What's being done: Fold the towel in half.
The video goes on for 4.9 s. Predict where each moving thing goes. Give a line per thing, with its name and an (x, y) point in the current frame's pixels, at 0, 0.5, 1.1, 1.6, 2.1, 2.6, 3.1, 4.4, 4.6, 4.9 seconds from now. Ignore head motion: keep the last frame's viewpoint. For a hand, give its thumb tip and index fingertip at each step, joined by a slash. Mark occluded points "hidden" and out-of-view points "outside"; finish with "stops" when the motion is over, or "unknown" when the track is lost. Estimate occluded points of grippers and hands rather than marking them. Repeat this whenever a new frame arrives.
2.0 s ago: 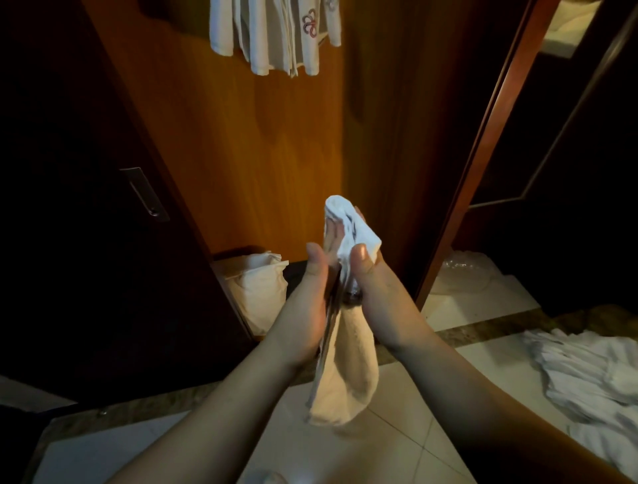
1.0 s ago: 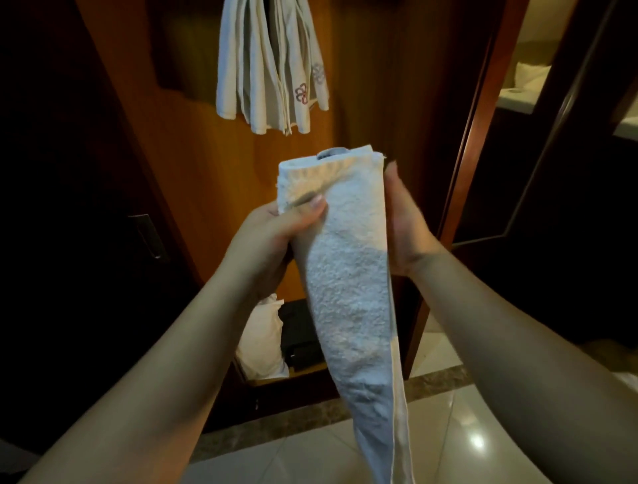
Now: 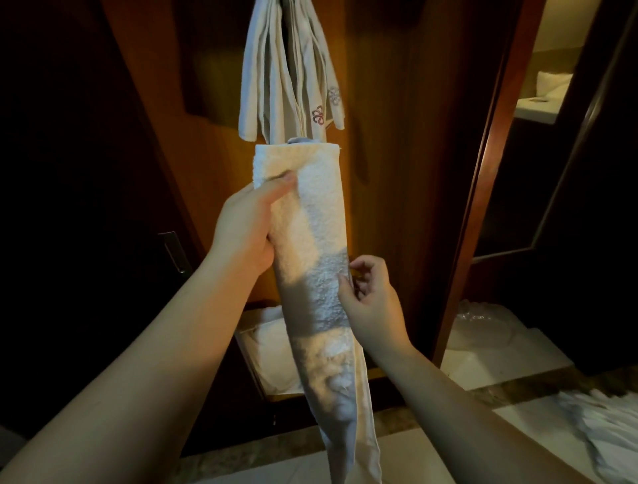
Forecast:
white towel with pink flower emblem: (319, 309) (320, 304) (326, 272) (317, 277) (321, 315) (354, 295) (353, 225) (348, 227) (354, 223) (363, 212)
left hand: (296, 177)/(289, 169) (297, 162)/(289, 156) (299, 135)/(306, 132) (280, 107)/(283, 112) (275, 146)/(265, 153) (286, 202)/(283, 208) (363, 245)/(362, 241) (320, 251)/(312, 250) (327, 260)/(324, 257) (292, 259)/(295, 260)
right hand: (336, 275)/(346, 262) (333, 282)/(336, 282) (332, 274)/(326, 264) (326, 287)/(315, 284) (336, 345)/(315, 337) (360, 235)/(336, 243) (367, 203)/(347, 211) (346, 200)/(343, 232) (350, 202)/(347, 235) (384, 190)/(377, 217)

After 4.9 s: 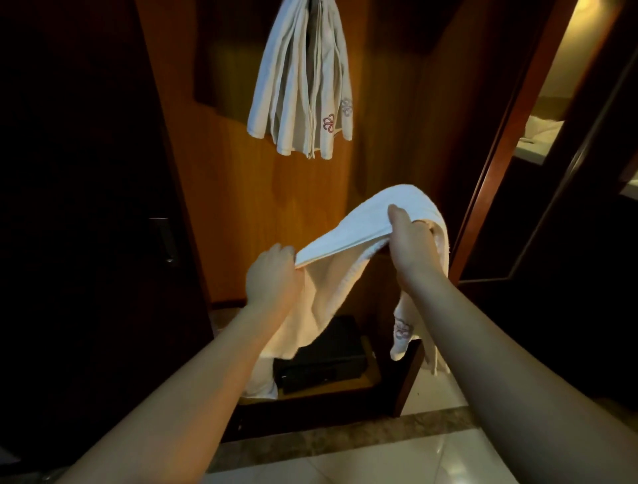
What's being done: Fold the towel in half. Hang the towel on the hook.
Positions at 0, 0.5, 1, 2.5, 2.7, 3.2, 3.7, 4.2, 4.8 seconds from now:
white towel with pink flower emblem: (369, 225) (365, 230) (353, 214) (336, 255) (340, 237) (307, 194) (263, 119) (281, 71) outside
left hand: (291, 262)/(293, 263) (262, 253)/(265, 251) (245, 258)/(246, 247) (191, 301)/(200, 311) (235, 331)/(235, 317) (250, 288)/(263, 292) (222, 135)/(275, 137) (234, 80)/(244, 87) outside
right hand: (394, 205)/(383, 231) (421, 205)/(419, 209) (423, 193)/(417, 193) (391, 231)/(383, 233) (381, 213)/(378, 215) (321, 176)/(321, 180) (278, 98)/(278, 105) (318, 49)/(323, 72) outside

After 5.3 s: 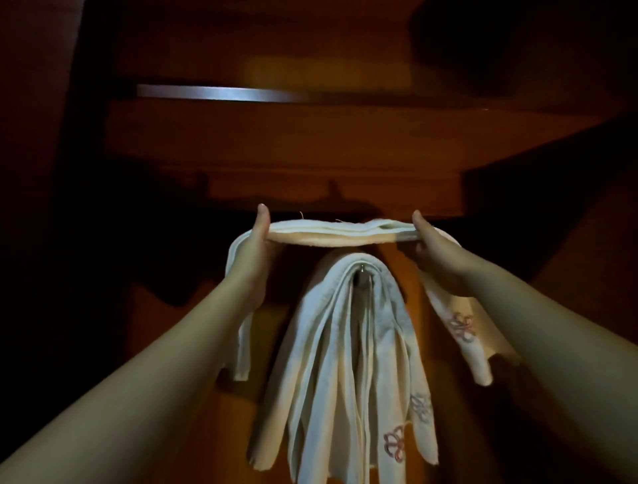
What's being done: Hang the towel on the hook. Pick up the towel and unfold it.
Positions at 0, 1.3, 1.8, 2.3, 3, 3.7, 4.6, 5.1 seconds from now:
left hand: (268, 206)/(300, 232) (281, 278)/(312, 304) unknown

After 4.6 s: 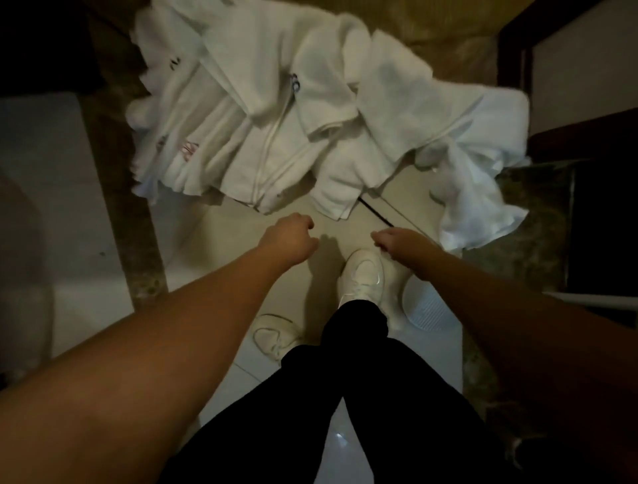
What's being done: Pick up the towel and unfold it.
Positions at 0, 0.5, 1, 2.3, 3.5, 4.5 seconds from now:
left hand: (317, 239)/(309, 222) (338, 216)/(326, 191) (341, 197)/(348, 194) unknown
right hand: (371, 235)/(374, 241) (363, 187)/(345, 200) (365, 173)/(339, 186) unknown

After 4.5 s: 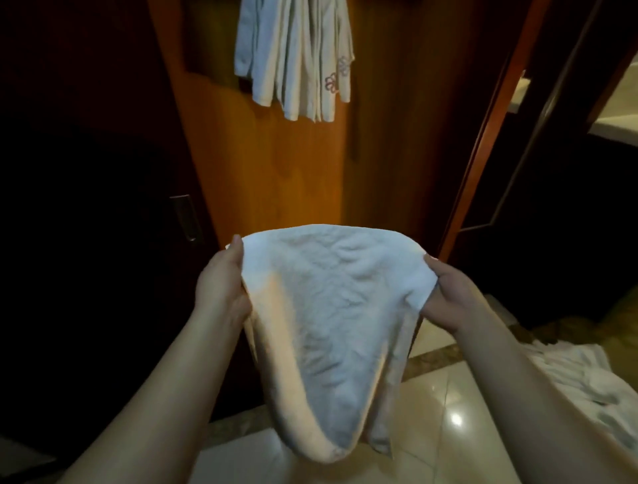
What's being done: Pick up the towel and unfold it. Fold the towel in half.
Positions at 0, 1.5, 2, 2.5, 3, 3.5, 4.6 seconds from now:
white towel with dark flower emblem: (334, 329) (357, 322) (383, 317) (356, 312) (350, 306) (345, 312) (334, 344)
left hand: (243, 237)/(256, 244) (332, 262)/(361, 264) (308, 280)/(308, 266) (310, 219)/(306, 210) (288, 203)/(280, 203) (280, 184)/(284, 188) (293, 273)/(306, 274)
right hand: (420, 260)/(397, 258) (384, 246)/(362, 251) (416, 223)/(395, 239) (438, 207)/(408, 217) (441, 185)/(406, 197) (428, 205)/(378, 213) (377, 266)/(358, 274)

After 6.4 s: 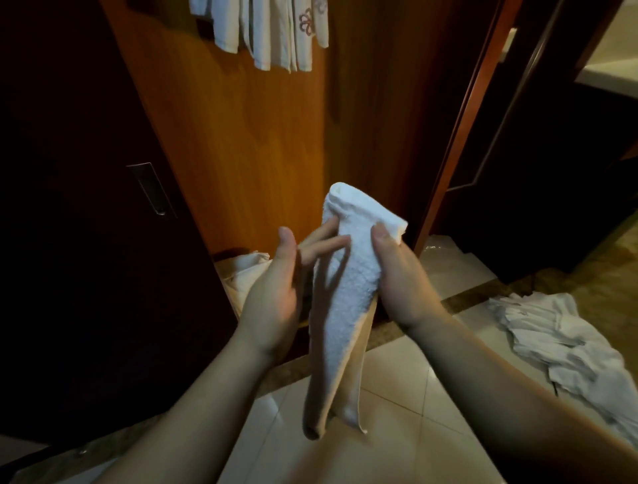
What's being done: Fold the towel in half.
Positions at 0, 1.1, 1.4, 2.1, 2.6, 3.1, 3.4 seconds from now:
white towel with dark flower emblem: (344, 299) (337, 261) (333, 250) (344, 215) (344, 235) (354, 275) (369, 264)
left hand: (300, 233)/(360, 246) (330, 80)/(321, 96) (301, 57)/(289, 74) (305, 10)/(293, 25) (307, 15)/(301, 31) (294, 94)/(281, 107) (285, 133)/(302, 170)
right hand: (365, 223)/(330, 238) (382, 199)/(335, 213) (365, 242)/(324, 240) (382, 192)/(362, 192) (354, 258)/(334, 251) (379, 272)/(341, 274) (387, 188)/(344, 202)

